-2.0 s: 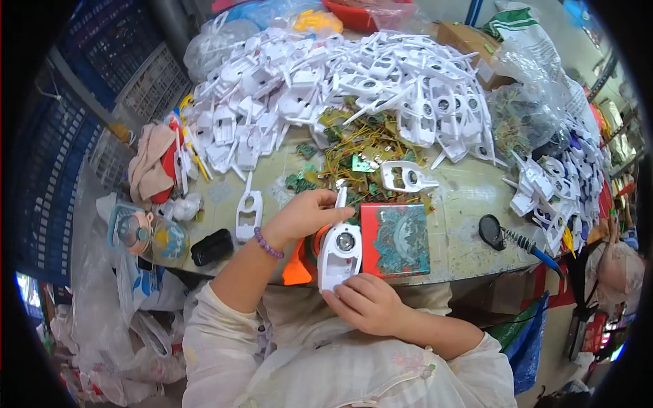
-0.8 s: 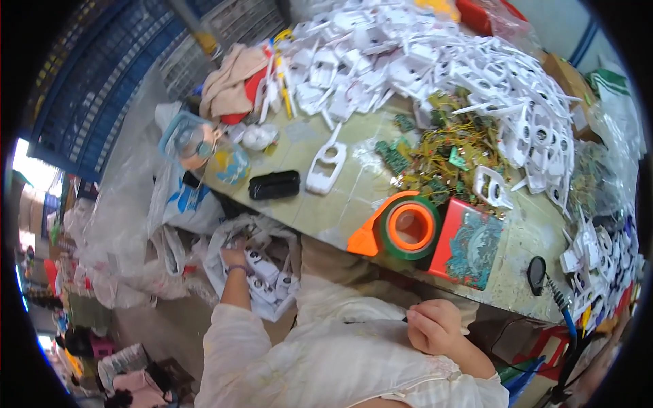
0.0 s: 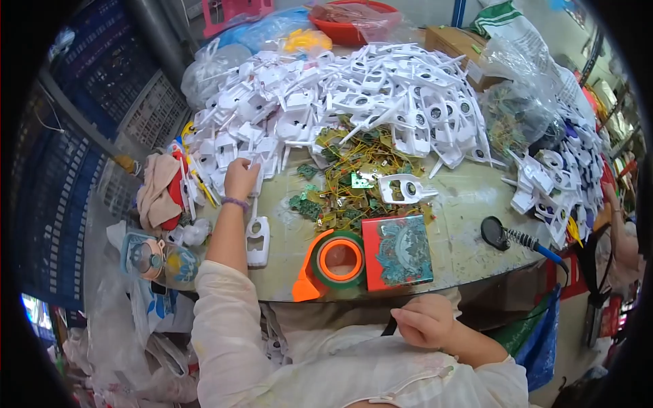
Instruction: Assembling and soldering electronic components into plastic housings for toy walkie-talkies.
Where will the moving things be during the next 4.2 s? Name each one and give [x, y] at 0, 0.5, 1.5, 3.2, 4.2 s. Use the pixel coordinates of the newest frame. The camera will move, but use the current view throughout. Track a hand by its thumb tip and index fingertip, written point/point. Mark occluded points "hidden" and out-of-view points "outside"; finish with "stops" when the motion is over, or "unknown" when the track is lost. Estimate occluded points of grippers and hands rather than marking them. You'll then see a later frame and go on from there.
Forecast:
white walkie-talkie back shell with wires: hidden [278, 201] [338, 271] [343, 266] [343, 266]
white walkie-talkie front shell with speaker: hidden hidden [463, 139] [410, 266] [405, 256]
left hand: [259, 163]/[255, 165] [268, 174]/[267, 172] [329, 265]/[312, 239] [384, 277]/[397, 256] [308, 215]/[311, 200]
right hand: [400, 320]/[394, 311] [402, 312]/[397, 305] [457, 128]/[453, 132] unknown

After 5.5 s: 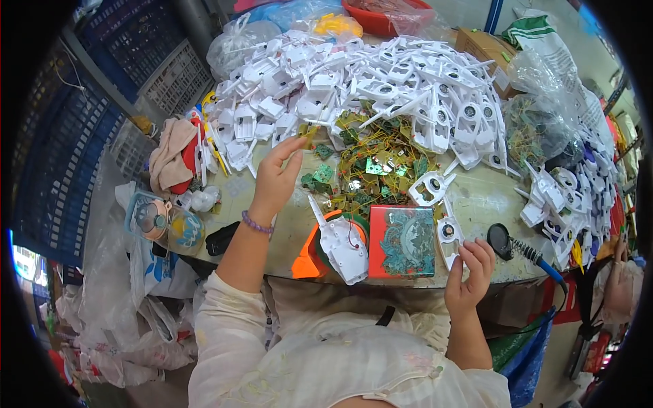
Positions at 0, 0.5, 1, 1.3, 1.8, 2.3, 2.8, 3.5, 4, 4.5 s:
green circuit board with yellow wires: [308, 134] [383, 195] [388, 215] [398, 230] [394, 237] [395, 237] [393, 237] [388, 241] [386, 237] [379, 243]
left hand: [302, 156]/[305, 144] [368, 236]/[379, 208] [369, 240]/[376, 230] [336, 240]/[332, 231] [364, 246]/[358, 227] [368, 253]/[364, 247] [368, 246]/[366, 239] [371, 260]/[372, 255] [371, 260]/[374, 253] [367, 261]/[369, 257]
right hand: [458, 258]/[460, 249] [410, 227]/[439, 189] [405, 212]/[404, 198] [414, 228]/[413, 214] [417, 237]/[419, 227] [386, 254]/[382, 241] [378, 269]/[382, 259] [398, 241]/[392, 221] [394, 248]/[395, 223] [498, 283]/[507, 280]

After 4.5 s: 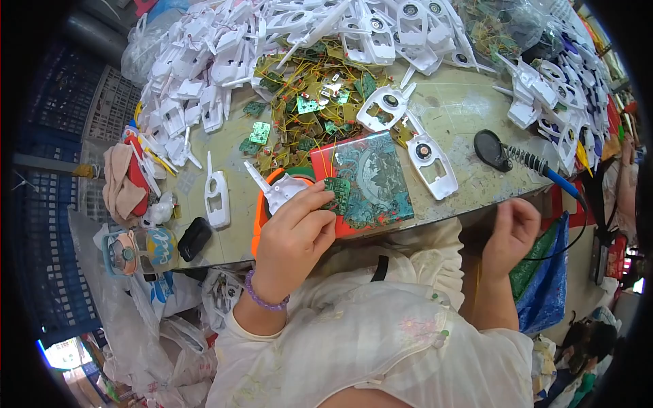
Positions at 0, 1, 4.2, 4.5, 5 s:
blue and black soldering iron: [551, 174] [562, 247] [390, 274] [400, 271] [546, 215]
right hand: [502, 206]/[512, 202] [596, 273]/[593, 268] [419, 315]/[430, 299] [428, 320]/[441, 299] [571, 251]/[565, 246]

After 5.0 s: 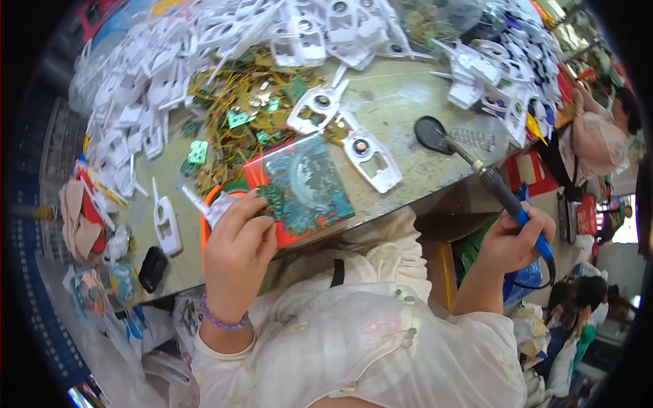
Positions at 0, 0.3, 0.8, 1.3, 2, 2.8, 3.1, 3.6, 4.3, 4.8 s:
blue and black soldering iron: [500, 191] [518, 206] [516, 215] [512, 214] [505, 209] [499, 215] [498, 214] [502, 211] [495, 203] [436, 209]
left hand: [268, 228]/[266, 222] [323, 265]/[331, 256] [398, 181]/[395, 180] [398, 176]/[396, 175] [400, 176]/[401, 169] [423, 182]/[425, 176] [424, 182]/[425, 176] [410, 180]/[411, 174] [306, 252]/[308, 245] [264, 227]/[255, 214]
right hand: [534, 222]/[527, 217] [546, 229]/[541, 227] [542, 239]/[534, 233] [537, 234]/[528, 227] [529, 226]/[522, 223] [524, 228]/[517, 224] [525, 227]/[517, 223] [529, 220]/[521, 220] [531, 209]/[519, 206] [485, 222]/[471, 207]

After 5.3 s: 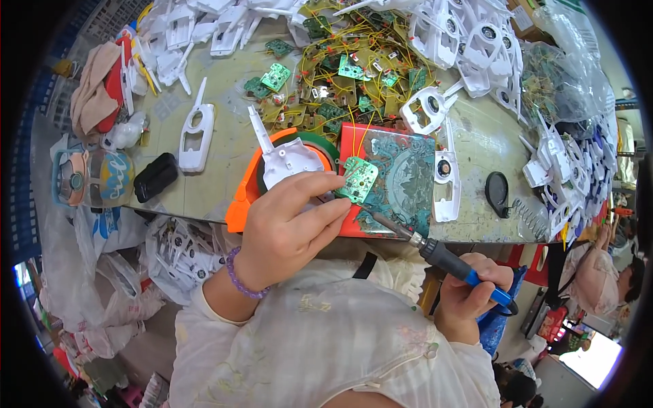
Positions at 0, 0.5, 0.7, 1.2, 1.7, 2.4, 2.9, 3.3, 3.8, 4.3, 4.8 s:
blue and black soldering iron: [449, 261] [445, 258] [443, 257] [438, 262] [439, 261] [431, 264] [444, 264] [463, 255] [465, 257] [473, 259] [458, 269]
left hand: [340, 215]/[342, 201] [339, 210]/[341, 201] [339, 209]/[342, 201] [338, 210]/[342, 202] [338, 211]/[340, 202] [342, 216]/[341, 203] [342, 217]/[342, 204] [334, 203]/[332, 189] [334, 193]/[335, 185] [331, 207]/[337, 200] [334, 212]/[338, 200]
right hand: [487, 294]/[482, 274] [483, 291]/[477, 271] [480, 292]/[477, 271] [464, 303]/[469, 280] [466, 303]/[471, 279] [453, 310]/[460, 287] [469, 307]/[472, 284] [493, 289]/[487, 271] [496, 293]/[492, 272] [501, 304]/[498, 279] [477, 319]/[484, 289]

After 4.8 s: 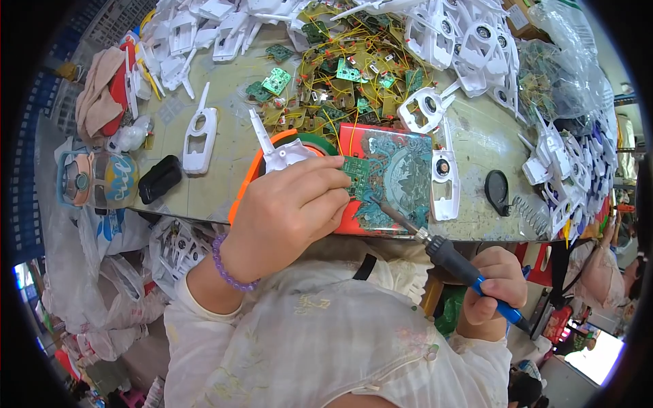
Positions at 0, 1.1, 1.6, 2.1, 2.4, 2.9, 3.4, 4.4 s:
green circuit board with yellow wires: [356, 178] [355, 178] [354, 178] [354, 178] [354, 179] [357, 176] [347, 176] [343, 169]
blue and black soldering iron: [456, 263] [442, 258] [439, 258] [436, 261] [451, 263] [507, 244] [565, 263] [541, 229]
left hand: [333, 209]/[336, 197] [336, 209]/[341, 198] [336, 209]/[340, 199] [336, 210]/[341, 200] [336, 209]/[340, 200] [337, 205]/[342, 194] [329, 206]/[335, 190] [357, 182]/[326, 156]
right hand: [477, 313]/[483, 283] [468, 307]/[474, 280] [464, 306]/[469, 278] [462, 312]/[468, 283] [476, 309]/[481, 281] [525, 294]/[526, 270] [579, 280]/[572, 278] [458, 243]/[470, 239]

